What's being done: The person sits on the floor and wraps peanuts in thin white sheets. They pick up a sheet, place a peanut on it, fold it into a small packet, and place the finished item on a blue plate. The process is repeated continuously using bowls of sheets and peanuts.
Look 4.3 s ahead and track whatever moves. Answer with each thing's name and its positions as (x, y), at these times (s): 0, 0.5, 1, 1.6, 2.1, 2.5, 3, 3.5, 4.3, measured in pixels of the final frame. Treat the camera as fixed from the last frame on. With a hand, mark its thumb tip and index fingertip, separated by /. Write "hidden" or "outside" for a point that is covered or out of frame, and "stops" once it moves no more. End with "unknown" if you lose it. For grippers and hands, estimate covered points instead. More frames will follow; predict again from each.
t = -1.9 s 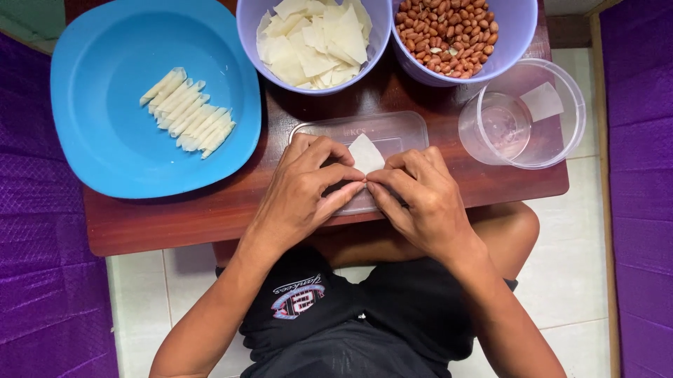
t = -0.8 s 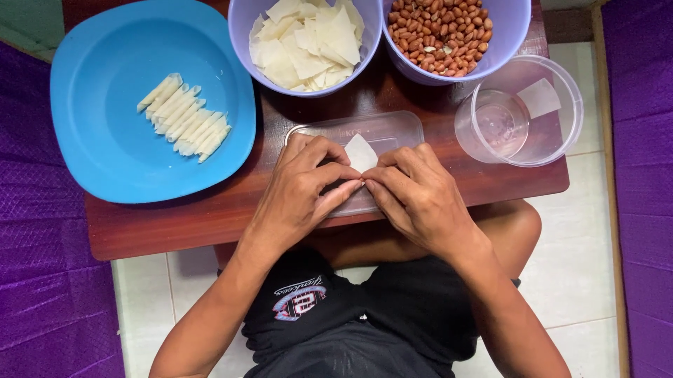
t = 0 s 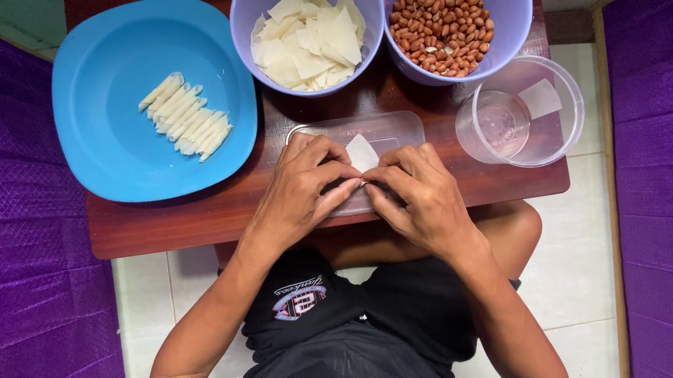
right hand: (367, 183)/(369, 176) (371, 178)/(368, 177) (370, 186)/(366, 186) (365, 177)/(365, 176) (370, 178)/(368, 176) (371, 179)/(369, 178) (371, 173)/(370, 171) (369, 169)/(368, 167) (371, 163)/(366, 162)

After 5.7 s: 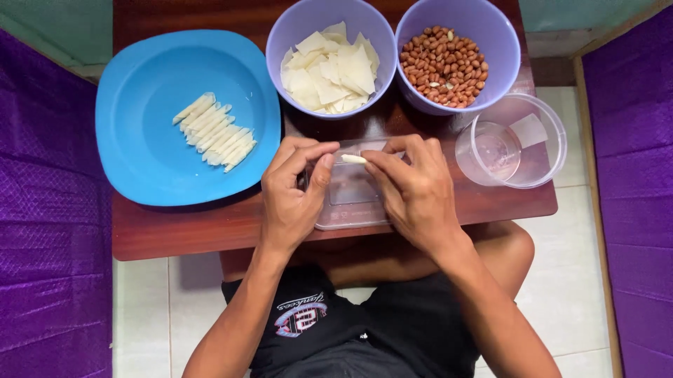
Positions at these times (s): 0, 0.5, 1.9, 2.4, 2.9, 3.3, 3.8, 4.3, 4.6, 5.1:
thin white wrapper sheet rolled around peanuts: (355, 159) (386, 171) (389, 199) (391, 201) (411, 191) (424, 185) (416, 186) (390, 203) (375, 212) (392, 204)
left hand: (331, 155)/(340, 145) (387, 184)/(380, 179) (404, 226)/(400, 180) (407, 218)/(408, 196) (410, 187)/(420, 157) (430, 213)/(423, 171) (424, 189)/(429, 186) (376, 156)/(404, 166) (358, 148)/(388, 162) (407, 207)/(422, 194)
right hand: (369, 161)/(362, 159) (390, 181)/(375, 171) (395, 211)/(381, 212) (397, 212)/(387, 221) (411, 199)/(398, 200) (422, 193)/(404, 189) (417, 199)/(402, 206) (384, 224)/(375, 219) (383, 229)/(377, 224) (398, 230)/(390, 225)

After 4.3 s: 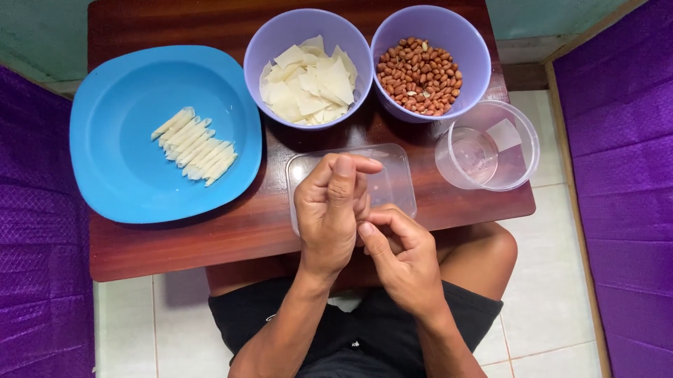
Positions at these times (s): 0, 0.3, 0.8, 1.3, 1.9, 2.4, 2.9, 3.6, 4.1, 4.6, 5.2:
thin white wrapper sheet rolled around peanuts: (367, 211) (354, 220) (369, 211) (382, 225) (330, 197) (114, 127) (132, 124) (116, 123) (130, 118) (99, 105) (317, 204)
left hand: (348, 165)/(376, 174) (331, 158)/(361, 170) (381, 214)/(397, 201) (380, 218)/(383, 214) (296, 245)/(304, 236) (78, 120)/(85, 110) (110, 133)/(114, 114) (88, 120)/(96, 100) (112, 118)/(112, 97) (94, 117)/(81, 80) (314, 212)/(325, 178)
right hand: (363, 231)/(354, 227) (362, 237)/(356, 232) (377, 237)/(369, 232) (385, 233)/(377, 235) (336, 207)/(325, 204) (143, 111)/(147, 116) (145, 109)/(148, 113) (165, 25)/(160, 17) (121, 93)/(115, 87) (122, 119)/(119, 112) (330, 215)/(325, 198)

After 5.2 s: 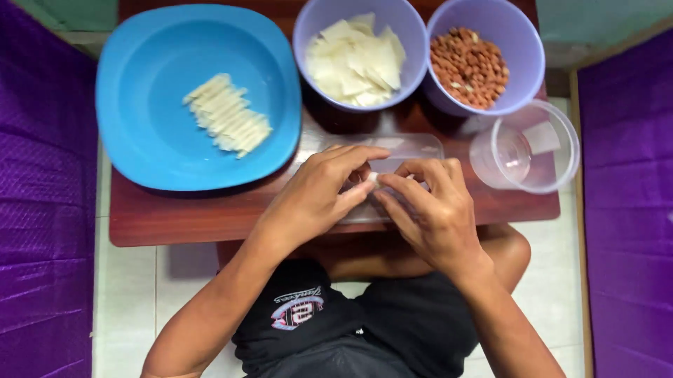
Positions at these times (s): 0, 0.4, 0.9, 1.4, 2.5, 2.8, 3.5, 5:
thin white wrapper sheet rolled around peanuts: (372, 181) (386, 187) (385, 182) (386, 177) (390, 177) (390, 176) (387, 172) (383, 175)
left hand: (369, 188)/(385, 155) (382, 181)/(395, 151) (384, 172)/(395, 150) (381, 203)/(382, 189) (386, 194)/(390, 189) (384, 196)/(388, 187) (385, 198)/(383, 187) (385, 192)/(381, 185)
right hand: (382, 193)/(382, 176) (398, 194)/(398, 186) (390, 197)/(391, 189) (391, 193)/(389, 184) (394, 192)/(393, 191) (392, 192)/(396, 190) (396, 184)/(400, 183) (396, 188)/(392, 183)

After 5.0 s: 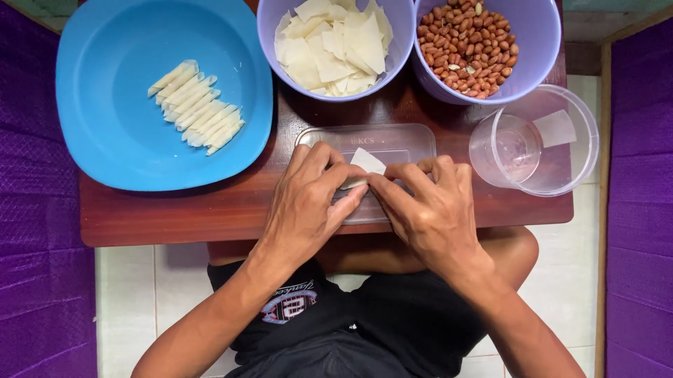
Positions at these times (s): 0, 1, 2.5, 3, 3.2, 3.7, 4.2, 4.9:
thin white wrapper sheet rolled around peanuts: (364, 169) (355, 163) (395, 187) (396, 184) (390, 203) (339, 218) (89, 93) (125, 64)
left hand: (365, 189)/(362, 180) (358, 174)/(354, 160) (393, 200)/(394, 187) (398, 203)/(392, 189) (401, 220)/(389, 171) (340, 223)/(342, 203) (51, 91)/(58, 81) (104, 71)/(115, 66)
right hand: (378, 184)/(374, 178) (367, 170)/(363, 168) (399, 209)/(365, 179) (403, 216)/(395, 187) (408, 217)/(377, 200) (349, 226)/(335, 230) (153, 96)/(147, 88) (152, 46)/(154, 54)

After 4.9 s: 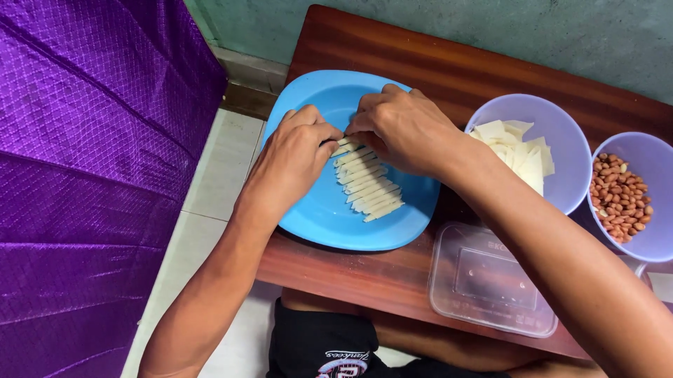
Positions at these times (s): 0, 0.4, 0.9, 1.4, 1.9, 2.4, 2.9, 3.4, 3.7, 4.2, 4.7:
thin white wrapper sheet rolled around peanuts: (346, 142) (346, 142) (352, 138) (368, 147) (386, 157) stops
thin translucent white wrapper sheet: hidden hidden hidden hidden (568, 165) (571, 192) (587, 195) (600, 185) (597, 206) (581, 202) (581, 213)
left hand: (331, 143)/(336, 141) (333, 142)/(337, 145) (334, 138)/(340, 138) (475, 159)/(491, 147) (574, 158)/(582, 142) (589, 175)/(593, 168) (594, 175)/(595, 174) (585, 181)/(583, 183) (590, 194)/(590, 195) (593, 190)/(591, 191) (590, 200)/(593, 200)
right hand: (367, 134)/(363, 139) (369, 135)/(369, 143) (382, 130)/(380, 137) (564, 182)/(559, 159) (613, 194)/(599, 166) (600, 192)/(613, 153) (557, 212)/(636, 149) (599, 206)/(631, 156) (605, 204)/(612, 172) (583, 201)/(580, 194) (594, 205)/(597, 189)

